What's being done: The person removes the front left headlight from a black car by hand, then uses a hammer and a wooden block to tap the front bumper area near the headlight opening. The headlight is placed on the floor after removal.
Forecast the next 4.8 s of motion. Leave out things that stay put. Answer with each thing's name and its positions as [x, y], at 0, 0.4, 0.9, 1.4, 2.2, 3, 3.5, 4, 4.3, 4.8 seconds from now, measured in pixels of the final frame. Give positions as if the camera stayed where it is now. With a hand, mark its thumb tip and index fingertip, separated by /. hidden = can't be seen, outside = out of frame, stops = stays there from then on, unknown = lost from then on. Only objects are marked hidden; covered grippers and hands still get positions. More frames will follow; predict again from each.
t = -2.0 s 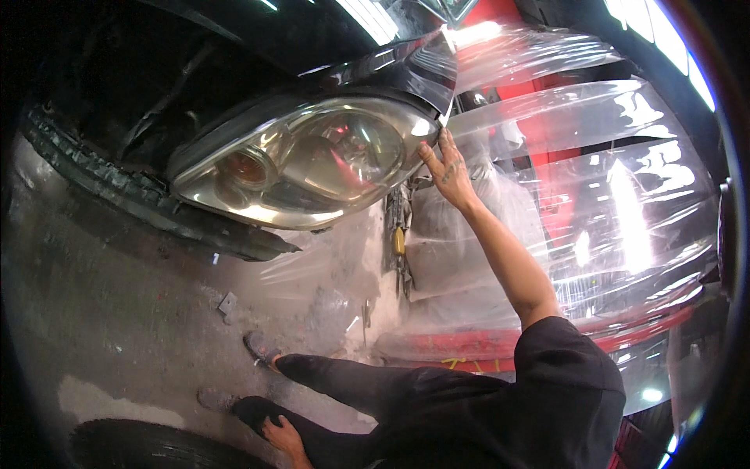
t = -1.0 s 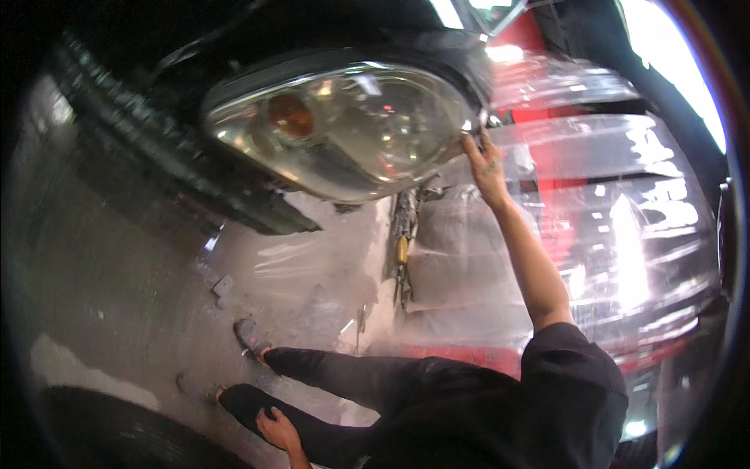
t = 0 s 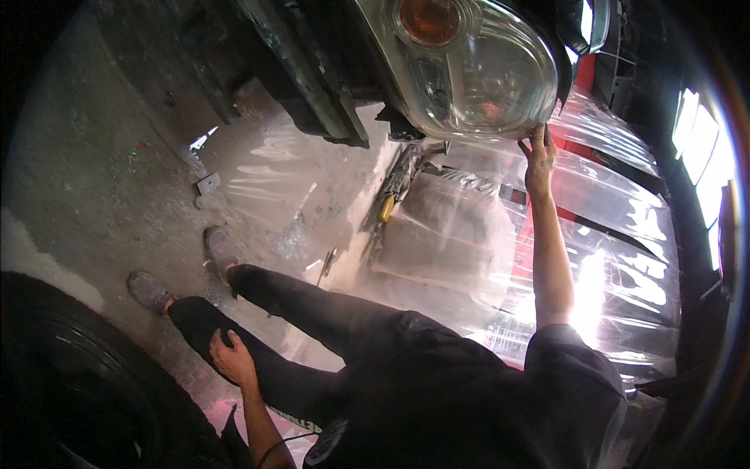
clear car headlight assembly: [471, 68] [476, 66] [440, 70] [417, 70] [454, 71] [499, 90] [515, 99] [521, 105] [509, 94] [511, 97]
left hand: [230, 332]/[216, 331] [228, 332]/[215, 330] [223, 330]/[210, 329] [217, 329]/[203, 328] [165, 334]/[149, 326] [429, 173]/[434, 129] [487, 128]/[514, 103] [491, 124]/[515, 99] [495, 114]/[522, 89] [497, 117]/[524, 97]
right hand: [541, 124]/[538, 117] [542, 125]/[536, 119] [533, 124]/[533, 119] [519, 124]/[530, 118] [499, 110]/[514, 116] [497, 98]/[514, 108] [495, 102]/[512, 103] [513, 114]/[521, 113] [488, 104]/[508, 106] [494, 108]/[514, 111]

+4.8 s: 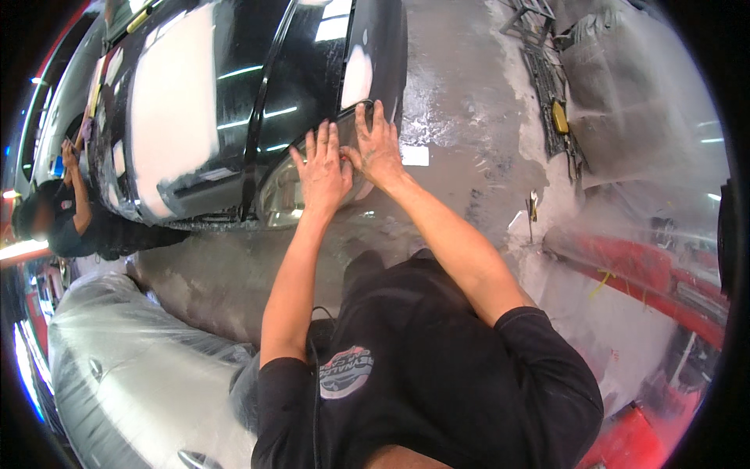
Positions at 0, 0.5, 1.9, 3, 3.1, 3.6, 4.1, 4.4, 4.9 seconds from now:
left hand: [341, 163]/[330, 125] [333, 179]/[317, 142] [286, 207]/[262, 202] [280, 207]/[259, 189] [283, 206]/[261, 189] [284, 209]/[277, 227] [276, 200]/[258, 201] [272, 198]/[254, 195] [268, 198]/[258, 190]
right hand: [342, 151]/[362, 105] [348, 149]/[373, 101] [371, 139]/[382, 98] [364, 146]/[377, 100] [368, 145]/[382, 102] [355, 148]/[382, 115] [345, 146]/[374, 140] [344, 170]/[370, 167] [334, 193]/[366, 190]

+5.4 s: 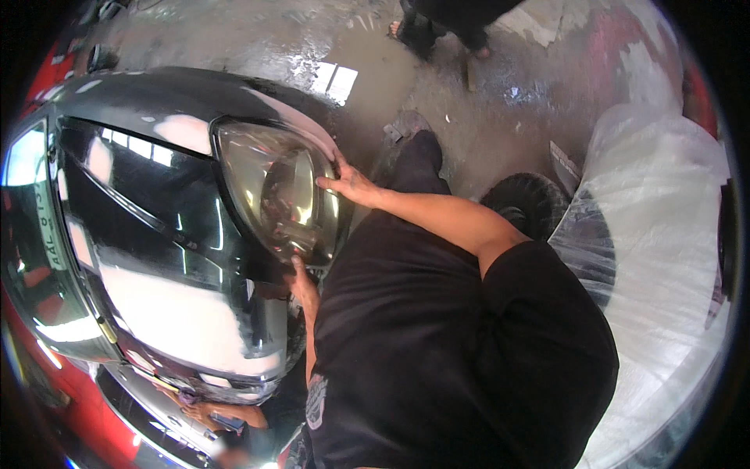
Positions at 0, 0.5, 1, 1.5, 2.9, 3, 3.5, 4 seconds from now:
right hand: [317, 183]/[337, 149] [316, 181]/[330, 147] [325, 171]/[334, 154] [326, 182]/[332, 175] [318, 176]/[330, 164] [325, 171]/[330, 159] [324, 143]/[310, 138] [309, 130]/[289, 130]

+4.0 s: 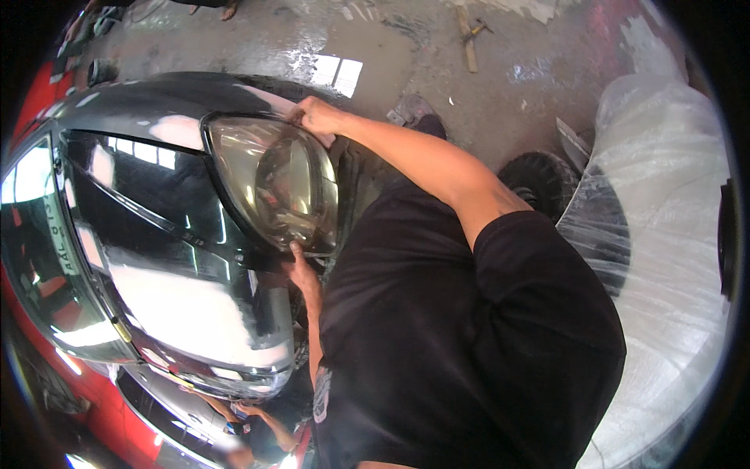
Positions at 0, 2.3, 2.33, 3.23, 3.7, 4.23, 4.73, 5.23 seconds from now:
right hand: [304, 120]/[285, 121] [334, 147]/[317, 134] [336, 148]/[320, 135] [330, 161]/[329, 159] [327, 156]/[328, 158] [326, 160]/[330, 159] [332, 170]/[335, 161] [358, 167]/[356, 156]

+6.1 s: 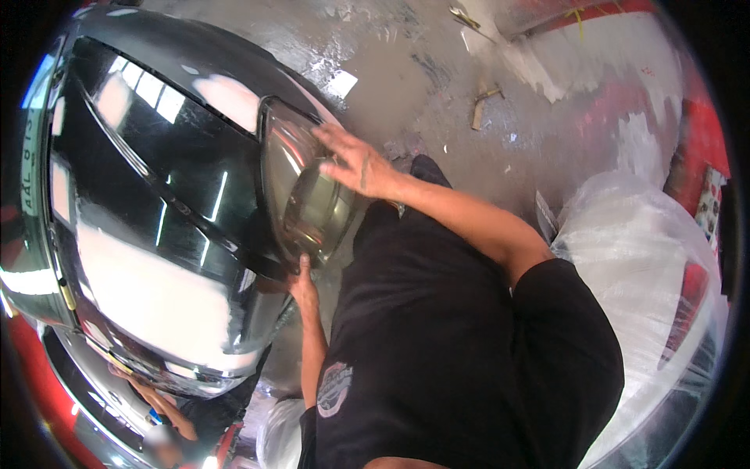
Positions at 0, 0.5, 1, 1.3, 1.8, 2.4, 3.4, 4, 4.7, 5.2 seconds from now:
clear car headlight assembly: [307, 185] [306, 185] [305, 187] [307, 184] [303, 187] [292, 191] [288, 192] stops
left hand: [302, 255]/[288, 251] [303, 255]/[286, 253] [302, 256]/[291, 252] [304, 251]/[296, 249] [303, 250]/[296, 251] [299, 255]/[285, 248] [301, 257]/[276, 245] [296, 257]/[272, 248] [296, 261]/[282, 253] [294, 261]/[283, 254]
right hand: [326, 168]/[321, 129] [302, 184]/[300, 126] [281, 159]/[289, 102] [283, 158]/[295, 106] [299, 144]/[303, 108] [345, 184]/[340, 186] [343, 197]/[337, 187] stops

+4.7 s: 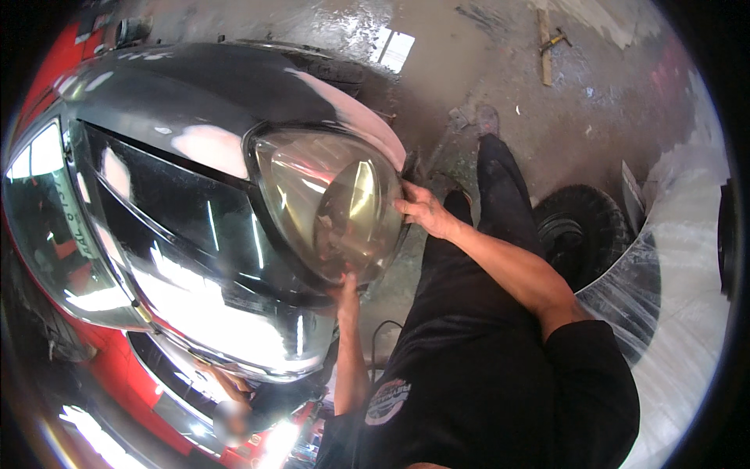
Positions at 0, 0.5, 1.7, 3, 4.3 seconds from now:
clear car headlight assembly: [330, 204] [329, 206] [320, 207] stops
left hand: [351, 271]/[338, 262] [349, 272]/[339, 262] [337, 273]/[331, 262] stops

